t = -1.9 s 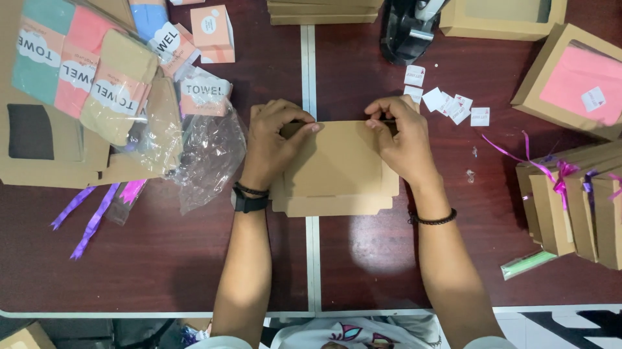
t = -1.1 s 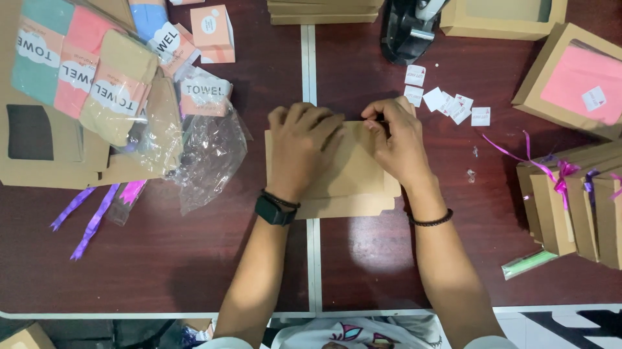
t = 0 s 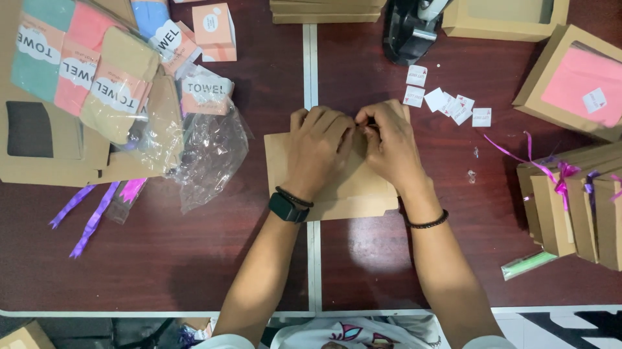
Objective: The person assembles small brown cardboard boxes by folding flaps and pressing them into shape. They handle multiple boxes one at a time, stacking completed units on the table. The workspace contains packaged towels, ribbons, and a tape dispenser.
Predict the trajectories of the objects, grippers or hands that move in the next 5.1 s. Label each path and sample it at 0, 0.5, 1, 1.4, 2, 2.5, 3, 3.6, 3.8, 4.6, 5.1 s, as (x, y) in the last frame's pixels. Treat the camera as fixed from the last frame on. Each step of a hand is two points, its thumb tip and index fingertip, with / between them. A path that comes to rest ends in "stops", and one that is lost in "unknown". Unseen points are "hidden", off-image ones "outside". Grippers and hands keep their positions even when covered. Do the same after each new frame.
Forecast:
brown cardboard window box blank: (337, 172) (338, 169) (343, 170) (349, 171) (352, 172) (355, 171) (359, 170) (366, 170) (367, 169) (373, 169) (375, 169)

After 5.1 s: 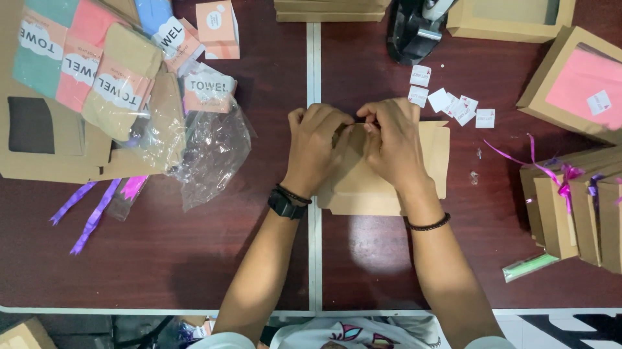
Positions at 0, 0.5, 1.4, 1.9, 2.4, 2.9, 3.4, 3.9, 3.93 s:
brown cardboard window box blank: (378, 169) (389, 167) (388, 168) (389, 168) (393, 169) (400, 168) stops

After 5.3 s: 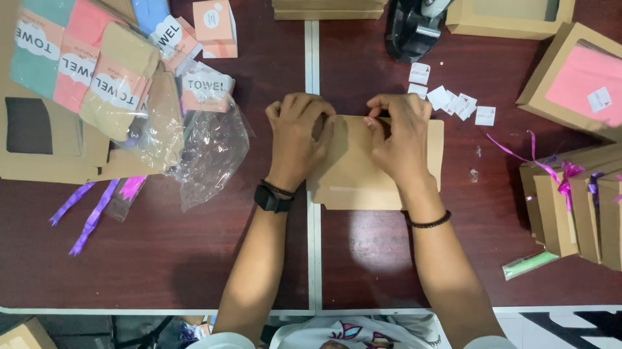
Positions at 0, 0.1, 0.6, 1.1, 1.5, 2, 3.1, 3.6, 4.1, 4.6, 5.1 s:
brown cardboard window box blank: (371, 163) (369, 165) (358, 163) (354, 160) (352, 164) (351, 164) (335, 167) (326, 169) (341, 147) (350, 149) (342, 114)
left hand: (333, 117)/(336, 116) (339, 121)/(340, 120) (330, 117)/(334, 116) (324, 115)/(325, 112) (329, 122)/(331, 118) (329, 123)/(332, 120) (335, 122)/(338, 121) (343, 123)/(344, 122) (284, 119)/(307, 93) (290, 128)/(312, 100) (291, 95)/(296, 111)
right hand: (366, 117)/(368, 110) (363, 120)/(365, 117) (365, 118)/(371, 106) (369, 117)/(373, 107) (369, 118)/(374, 109) (373, 120)/(384, 101) (367, 120)/(376, 107) (367, 121)/(377, 121) (394, 103)/(398, 100) (404, 95)/(415, 87) (428, 86)/(413, 87)

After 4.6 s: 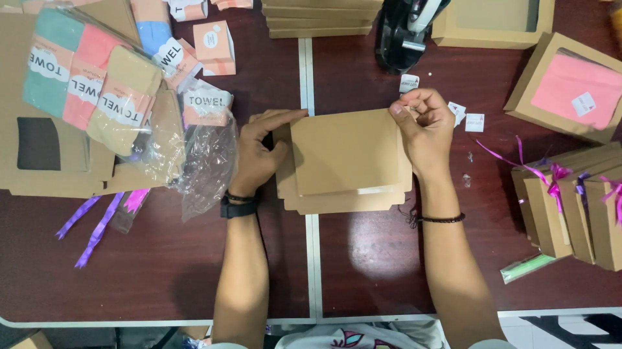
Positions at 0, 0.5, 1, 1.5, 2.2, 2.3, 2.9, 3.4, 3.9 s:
brown cardboard window box blank: (344, 159) (335, 125) (332, 118) (332, 119) (334, 121) (334, 121) (337, 127) stops
left hand: (285, 140)/(305, 113) (286, 109)/(290, 124) (276, 104)/(285, 117) (275, 103)/(284, 116) (280, 104)/(288, 118) (280, 104)/(287, 120) (285, 109)/(289, 125) (285, 110)/(290, 124) (291, 111)/(294, 129)
right hand: (394, 106)/(404, 98) (416, 97)/(402, 98) (383, 117)/(399, 95) (389, 114)/(395, 108) (404, 108)/(393, 113) (401, 108)/(388, 109) (391, 119)/(389, 115) (379, 118)/(389, 115) (382, 117)/(391, 113)

